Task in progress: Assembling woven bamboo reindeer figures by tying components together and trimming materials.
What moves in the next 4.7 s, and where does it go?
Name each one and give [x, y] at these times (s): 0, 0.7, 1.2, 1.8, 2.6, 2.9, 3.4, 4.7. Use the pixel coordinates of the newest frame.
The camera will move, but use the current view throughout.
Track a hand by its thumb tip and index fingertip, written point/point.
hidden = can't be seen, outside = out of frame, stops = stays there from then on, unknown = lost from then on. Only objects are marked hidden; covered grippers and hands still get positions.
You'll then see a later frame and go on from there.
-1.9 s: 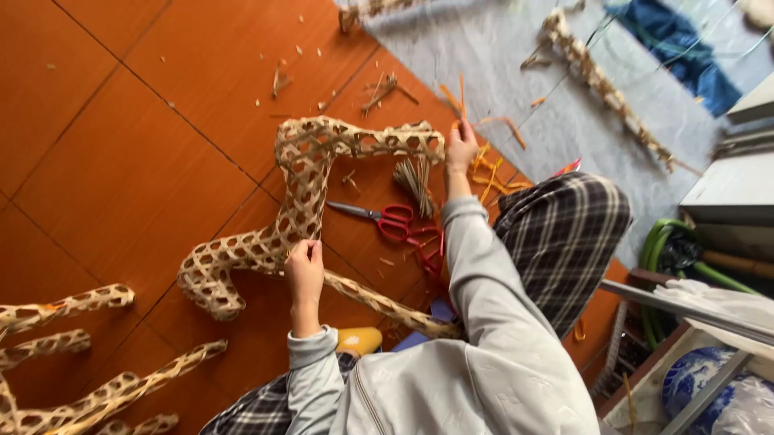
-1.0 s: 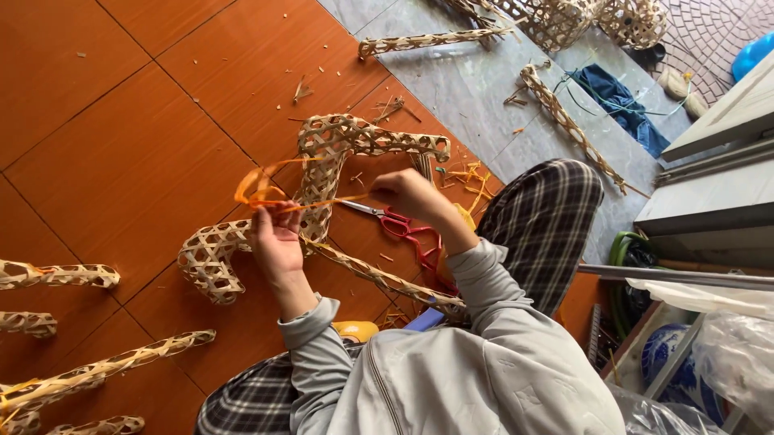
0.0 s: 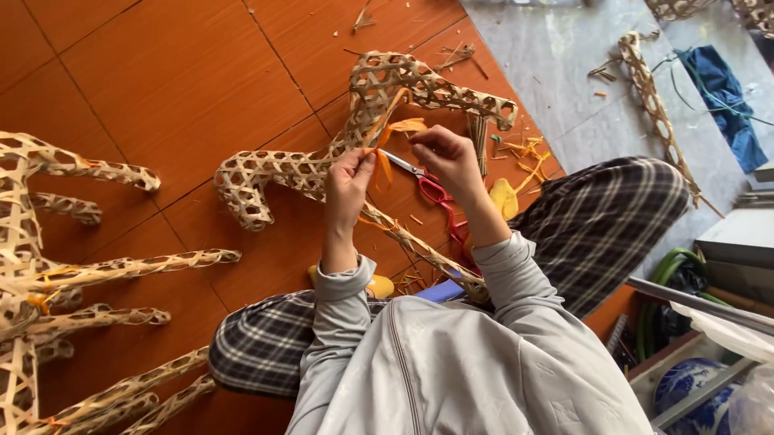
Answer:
orange tying strip: [393, 130] [399, 131] [390, 129] [424, 133] [417, 147] [395, 161] [385, 175] [381, 167]
left hand: [368, 151]/[379, 154] [380, 155]/[381, 147] [369, 150]/[370, 140] [394, 155]/[396, 153] [395, 166]/[395, 177] [351, 161]/[360, 182] [306, 165]/[305, 195] [328, 151]/[335, 179]
right hand: [416, 143]/[412, 141] [407, 148]/[410, 128] [408, 152]/[411, 149] [421, 141]/[410, 139] [434, 126]/[452, 131] [425, 142]/[444, 154] [462, 140]/[472, 160] [383, 201]/[380, 200]

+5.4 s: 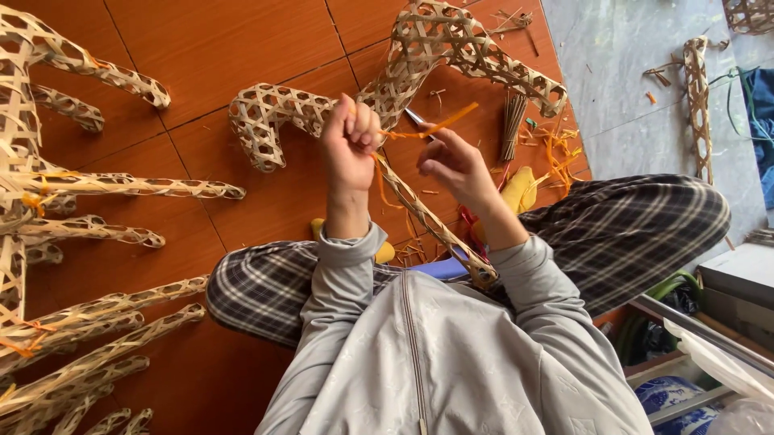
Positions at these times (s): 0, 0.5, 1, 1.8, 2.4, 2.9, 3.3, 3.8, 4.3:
woven bamboo reindeer figure: [397, 80] [397, 80] [378, 104] [372, 18] [372, 25] [374, 37] [374, 40] [385, 48] [390, 50]
orange tying strip: [405, 134] [450, 130] [656, 174] [352, 76] [329, 90] [336, 79] [304, 75] [305, 83] [325, 100]
left hand: [336, 96]/[342, 131] [382, 106]/[385, 133] [314, 133]/[315, 140] [295, 60]/[285, 49] [285, 52]/[275, 48] [284, 51]/[276, 47] [283, 55]/[275, 49] [288, 66]/[286, 52] [297, 67]/[302, 64]
right hand: [424, 167]/[419, 139] [535, 130]/[536, 122] [752, 79]/[746, 79] [344, 90]/[328, 71] [318, 105]/[310, 62] [326, 97]/[315, 73] [294, 99]/[289, 37] [302, 112]/[285, 56] [343, 96]/[334, 87]

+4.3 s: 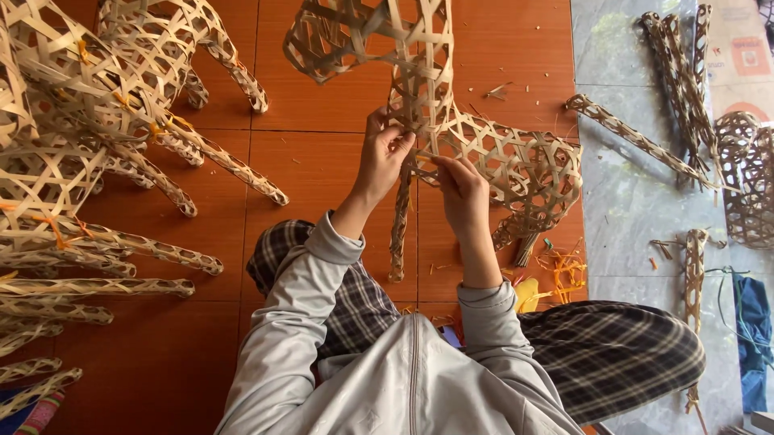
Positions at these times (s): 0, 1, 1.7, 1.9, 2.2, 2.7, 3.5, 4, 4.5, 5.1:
woven bamboo reindeer figure: [478, 152] [485, 160] [477, 155] [480, 154] [486, 166] [480, 173] [467, 163] [487, 160] [481, 161] [468, 177]
orange tying strip: [426, 163] [428, 224] [424, 210] [419, 178] [420, 167] [421, 231] [402, 223] [406, 207] [400, 207] [421, 186]
left hand: [414, 133]/[417, 133] [411, 142]/[414, 132] [413, 157]/[411, 161] [414, 155]/[409, 153] [418, 162]/[411, 158] [414, 174]/[411, 171] [409, 167]/[409, 159] [406, 163]/[401, 167] [420, 173]/[418, 166] [416, 165]/[412, 157]
right hand: [441, 165]/[437, 157] [432, 152]/[418, 148] [423, 156]/[413, 160] [429, 163]/[430, 141] [426, 163]/[421, 136] [416, 175]/[413, 171] [409, 166]/[409, 161] [435, 146]/[443, 154] [437, 147]/[438, 150] [405, 173]/[405, 171]

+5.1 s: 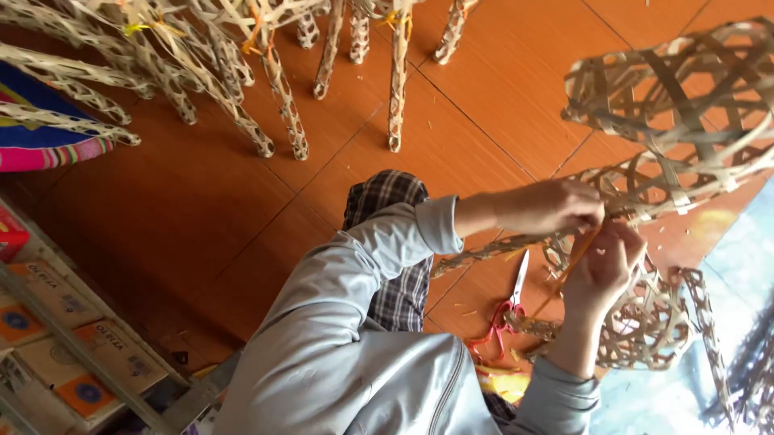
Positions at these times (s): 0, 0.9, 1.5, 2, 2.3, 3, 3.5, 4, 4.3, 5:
woven bamboo reindeer figure: [629, 290] [616, 278] [620, 282] [655, 263] [658, 270] [647, 219] [654, 218] [653, 238] [655, 243] [657, 199]
orange tying strip: [578, 256] [584, 307] [605, 348] [554, 215] [499, 234] [495, 175] [485, 182] [498, 201] [496, 202] [480, 266]
red-handled scissors: [513, 304] [513, 304] [513, 304] [513, 304] [513, 304] [502, 319] [468, 307] [561, 244] [569, 224] [476, 326]
left hand: [587, 235]/[591, 225] [594, 222]/[618, 203] [571, 221]/[575, 213] [588, 212]/[580, 216] [590, 205]/[597, 209] [599, 149]/[614, 141] [596, 150]/[594, 157] [599, 169]/[587, 177] [597, 173]/[590, 180] [598, 142]/[606, 140]
right hand: [583, 236]/[586, 236] [598, 217]/[598, 218] [590, 221]/[585, 219] [614, 229]/[610, 224] [533, 261]/[548, 243] [507, 331]/[517, 333] [474, 318]/[474, 319] [596, 272]/[559, 274] [609, 248]/[567, 259] [497, 331]/[499, 337]

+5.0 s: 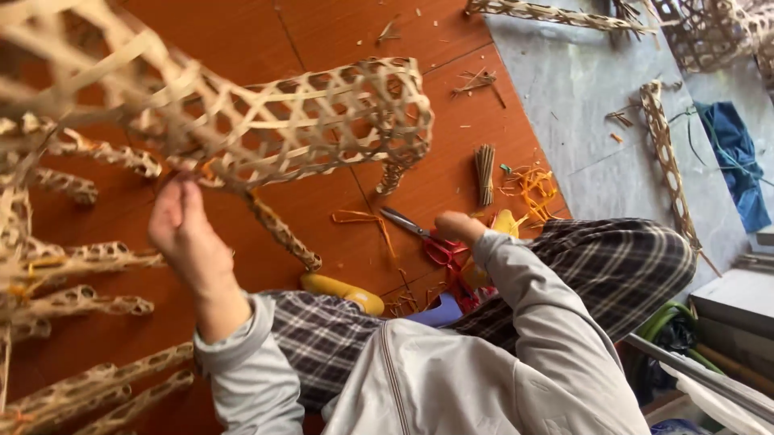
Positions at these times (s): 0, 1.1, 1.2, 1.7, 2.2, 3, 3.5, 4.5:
woven bamboo reindeer figure: [284, 127] [284, 109] [289, 89] [278, 47] [281, 68] [289, 83] [286, 87] [269, 94]
woven bamboo leg tube: [556, 16] outside outside outside [522, 151] [488, 132] [453, 184] [254, 230]
left hand: [193, 185]/[197, 171] [162, 135]/[149, 137] [177, 127]/[173, 122] [215, 99]/[202, 90] [204, 122]/[212, 119] [206, 142]/[211, 135] [206, 141]/[209, 133] [231, 135]/[234, 141]
right hand: [433, 230]/[440, 228] [493, 29]/[499, 8] [488, 30]/[499, 21] [530, 15]/[540, 26] [474, 179]/[487, 171] [437, 213]/[448, 199] [426, 234]/[437, 221] [402, 302]/[400, 298]

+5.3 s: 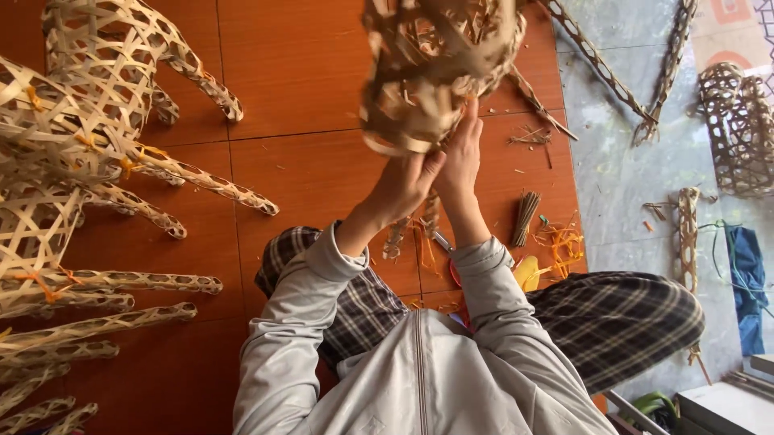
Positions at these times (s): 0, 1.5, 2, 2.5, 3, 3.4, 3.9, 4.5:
woven bamboo reindeer figure: [453, 60] [477, 114] [465, 118] [482, 124] [469, 115] [483, 114] [492, 105] [471, 137]
woven bamboo leg tube: [399, 224] [430, 153] [424, 175] [372, 193] [339, 186] [364, 185] [359, 201] [419, 173]
left hand: [436, 147]/[440, 139] [444, 159]/[423, 151] [417, 161]/[415, 157] [445, 165]/[434, 155] [460, 165]/[441, 144] [457, 170]/[440, 151] [455, 156]/[446, 156] [427, 126]/[450, 138]
right hand: [433, 131]/[478, 95] [501, 168]/[507, 152] [492, 173]/[504, 154] [503, 164]/[511, 149] [503, 165]/[512, 145] [509, 156]/[519, 137] [508, 150]/[512, 139] [488, 174]/[493, 158]

